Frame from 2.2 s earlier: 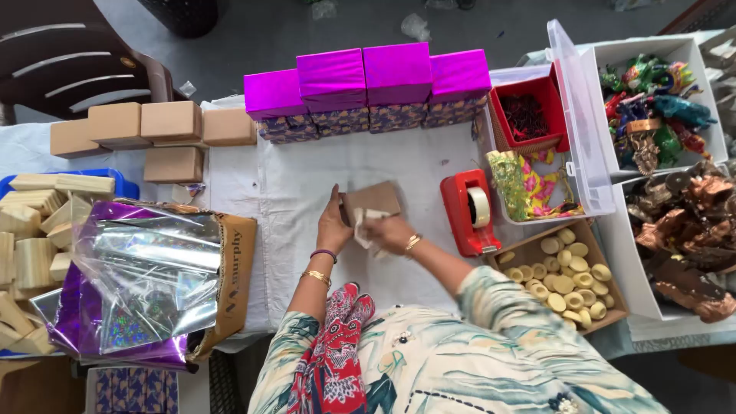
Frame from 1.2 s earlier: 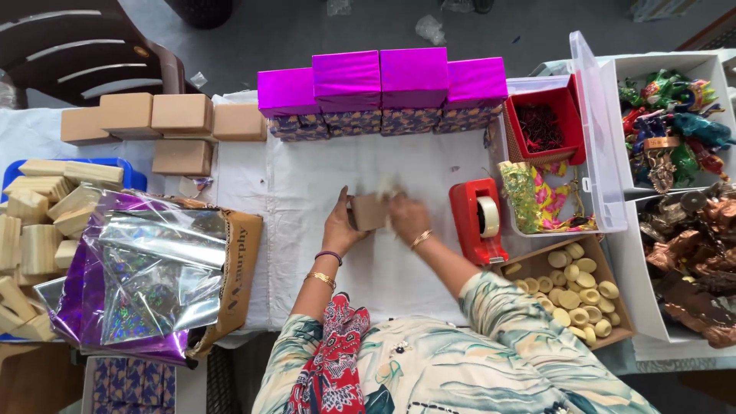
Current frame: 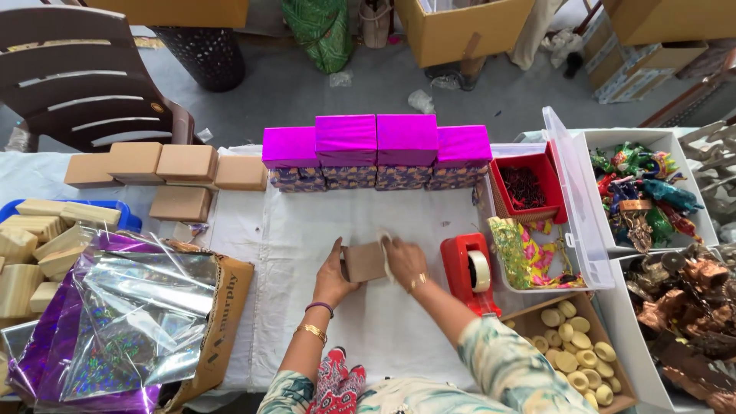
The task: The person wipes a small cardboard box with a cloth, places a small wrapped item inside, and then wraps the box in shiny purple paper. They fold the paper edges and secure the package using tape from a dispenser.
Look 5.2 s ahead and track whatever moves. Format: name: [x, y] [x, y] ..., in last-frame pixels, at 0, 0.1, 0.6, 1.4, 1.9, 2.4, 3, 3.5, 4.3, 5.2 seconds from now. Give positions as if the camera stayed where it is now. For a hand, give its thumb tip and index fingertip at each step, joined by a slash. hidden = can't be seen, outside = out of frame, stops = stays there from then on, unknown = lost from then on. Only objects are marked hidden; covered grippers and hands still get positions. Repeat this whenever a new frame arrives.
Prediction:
small brown cardboard box: [367, 261] [375, 258] [378, 253] [382, 267] [368, 267] [370, 269] [375, 264] [373, 266] [372, 265] [359, 271]
white wiping cloth: [388, 253] [367, 254] [354, 262] [391, 295] [370, 258] [361, 271] [357, 274] [368, 269] [397, 256] [356, 281]
left hand: [362, 284]/[339, 237] [364, 283]/[340, 236] [360, 278]/[339, 235] [376, 297]/[352, 252] [363, 286]/[354, 262] [362, 285]/[357, 269] [361, 286]/[356, 271] [363, 286]/[358, 271] [367, 287]/[355, 268] [371, 305]/[340, 270]
right hand: [388, 251]/[381, 240] [379, 270]/[370, 259] [366, 273]/[358, 265] [410, 308]/[402, 287] [370, 277]/[370, 263] [371, 272]/[367, 263] [365, 275]/[360, 266] [374, 265]/[372, 259] [401, 244]/[397, 237] [366, 283]/[360, 272]

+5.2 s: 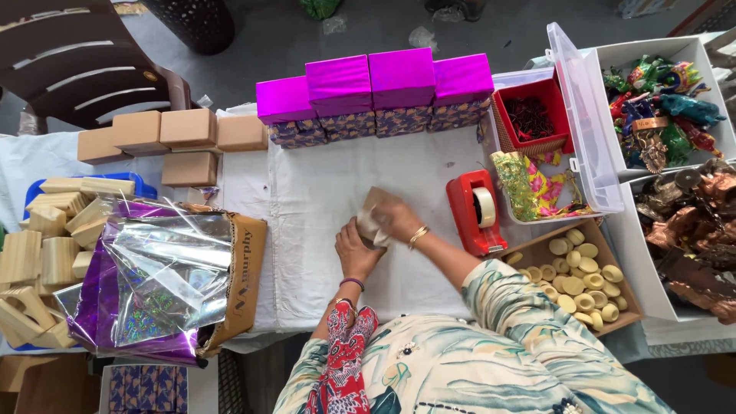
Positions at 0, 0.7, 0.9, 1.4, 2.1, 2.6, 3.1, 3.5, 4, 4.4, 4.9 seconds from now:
small brown cardboard box: [373, 214] [377, 214] [376, 217] [378, 212] [383, 209] [379, 209] [392, 192] [392, 210] [371, 202] [372, 201] [380, 227]
white wiping cloth: [370, 223] [369, 213] [366, 215] [360, 223] [359, 230] [400, 204] [382, 211] [399, 193] [392, 231] [368, 232] [362, 205]
left hand: [388, 244]/[354, 214] [372, 233]/[363, 223] [376, 236]/[364, 223] [366, 235]/[357, 229] [372, 237]/[360, 231] [384, 214]/[365, 210] [363, 205]/[379, 206] [371, 205]/[378, 196] [352, 199]/[367, 177] [349, 207]/[365, 182] [352, 224]/[374, 206]
right hand: [381, 224]/[374, 214] [377, 219]/[367, 211] [377, 214]/[372, 211] [374, 221]/[367, 216] [377, 221]/[368, 217] [410, 197]/[410, 187] [386, 226]/[382, 218] [410, 184]/[408, 180] [393, 207]/[394, 203] [381, 218]/[384, 215] [366, 209]/[365, 200]

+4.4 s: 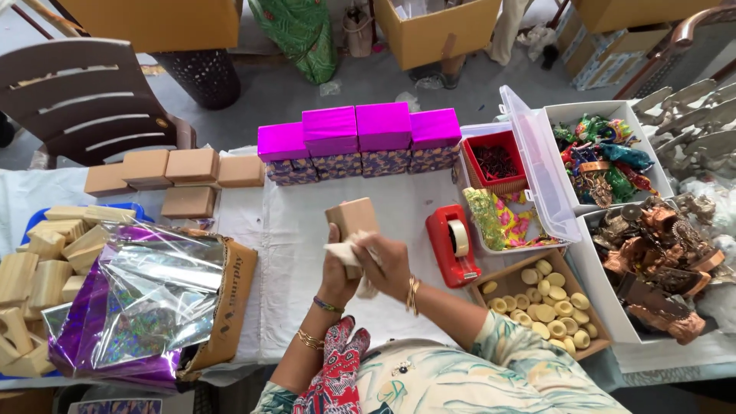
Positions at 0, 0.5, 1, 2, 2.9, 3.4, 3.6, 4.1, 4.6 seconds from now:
small brown cardboard box: [353, 228] [360, 254] [344, 239] [377, 239] [367, 221] [347, 261] [334, 271] [355, 249] [343, 256]
white wiping cloth: [348, 253] [342, 227] [369, 251] [383, 206] [335, 226] [355, 221] [347, 229] [358, 207] [333, 234]
left hand: [332, 232]/[347, 212] [335, 250]/[355, 235] [321, 240]/[339, 217] [369, 257]/[360, 231] [361, 257]/[357, 245] [359, 272]/[347, 248] [350, 270]/[343, 256] [358, 272]/[348, 237] [364, 272]/[359, 256]
right hand: [360, 240]/[362, 238] [347, 231]/[346, 223] [366, 229]/[366, 227] [397, 210]/[389, 212] [343, 259]/[332, 242] [340, 247]/[344, 219] [324, 272]/[316, 247] [372, 208]/[371, 200] [339, 239]/[343, 230]

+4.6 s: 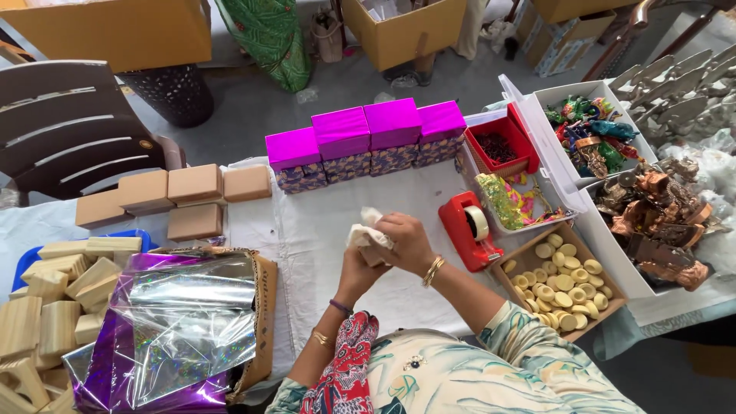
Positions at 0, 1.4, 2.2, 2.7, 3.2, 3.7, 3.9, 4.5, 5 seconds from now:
small brown cardboard box: [373, 253] [372, 242] [386, 222] [384, 230] [372, 226] [355, 219] [386, 236] [352, 215] [371, 257]
white wiping cloth: [367, 231] [377, 217] [383, 198] [376, 191] [377, 192] [369, 211] [379, 180] [362, 224] [353, 225]
left hand: [397, 265]/[388, 250] [390, 253]/[379, 236] [391, 241]/[377, 225] [392, 245]/[376, 219] [352, 223]/[357, 211] [340, 221]/[355, 209] [358, 231]/[367, 221] [355, 233]/[370, 217] [358, 244]/[367, 228]
right hand: [373, 235]/[375, 226] [372, 232]/[376, 218] [419, 193]/[405, 193] [414, 208]/[407, 200] [396, 216]/[383, 195] [387, 228]/[374, 200] [399, 202]/[386, 188] [374, 254]/[369, 223] [371, 225]/[364, 197]

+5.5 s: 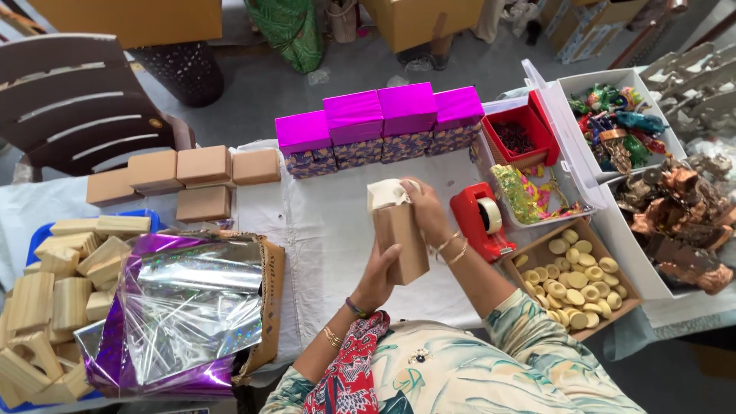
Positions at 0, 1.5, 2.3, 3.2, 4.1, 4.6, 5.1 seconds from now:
small brown cardboard box: [400, 239] [376, 259] [373, 240] [394, 231] [411, 219] [408, 230] [412, 217]
white wiping cloth: [386, 193] [372, 212] [405, 233] [415, 176] [412, 277] [409, 275] [416, 244]
left hand: [392, 243]/[396, 223] [348, 228]/[360, 206] [328, 228]/[353, 200] [402, 250]/[386, 222] [406, 243]/[388, 197] [406, 266]/[386, 216] [399, 239]/[379, 192]
right hand: [405, 181]/[399, 172] [370, 243]/[379, 244] [391, 237]/[394, 222] [418, 209]/[412, 193] [410, 243]/[399, 215] [412, 253]/[402, 223] [399, 240]/[418, 200]

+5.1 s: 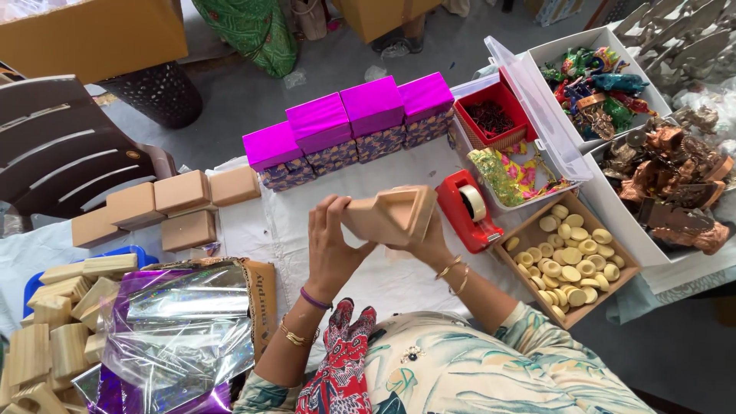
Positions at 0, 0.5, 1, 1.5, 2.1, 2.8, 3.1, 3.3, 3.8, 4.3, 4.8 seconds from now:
small brown cardboard box: [391, 217] [369, 218] [351, 222] [343, 225] [356, 215] stops
white wiping cloth: [400, 243] [402, 208] [519, 208] [518, 165] [535, 156] stops
shiny green-gold pouch: [493, 176] [493, 176] [493, 176] [493, 176] [513, 154] [417, 233] [397, 210] [395, 202] [384, 205] [396, 210] [393, 232]
thin dark red twist tie: hidden hidden hidden hidden hidden hidden hidden hidden [481, 103] [431, 182] [415, 197]
left hand: [380, 243]/[350, 199] [355, 232]/[356, 221] [333, 216]/[333, 211] [336, 221]/[318, 216] [319, 231]/[296, 222] [409, 233]/[404, 228] [395, 244]/[401, 229] [401, 231]/[401, 226] [398, 230]/[400, 216] [404, 233]/[406, 205] [403, 249]/[393, 214]
right hand: [382, 242]/[396, 198] [389, 228]/[402, 217] [540, 203]/[566, 204] [495, 179]/[493, 169] [509, 171]/[511, 163] [444, 214]/[438, 204] [484, 115]/[479, 112] [470, 116]/[471, 107] [485, 100]/[484, 103] [469, 143]/[453, 153] [422, 180]/[414, 192]

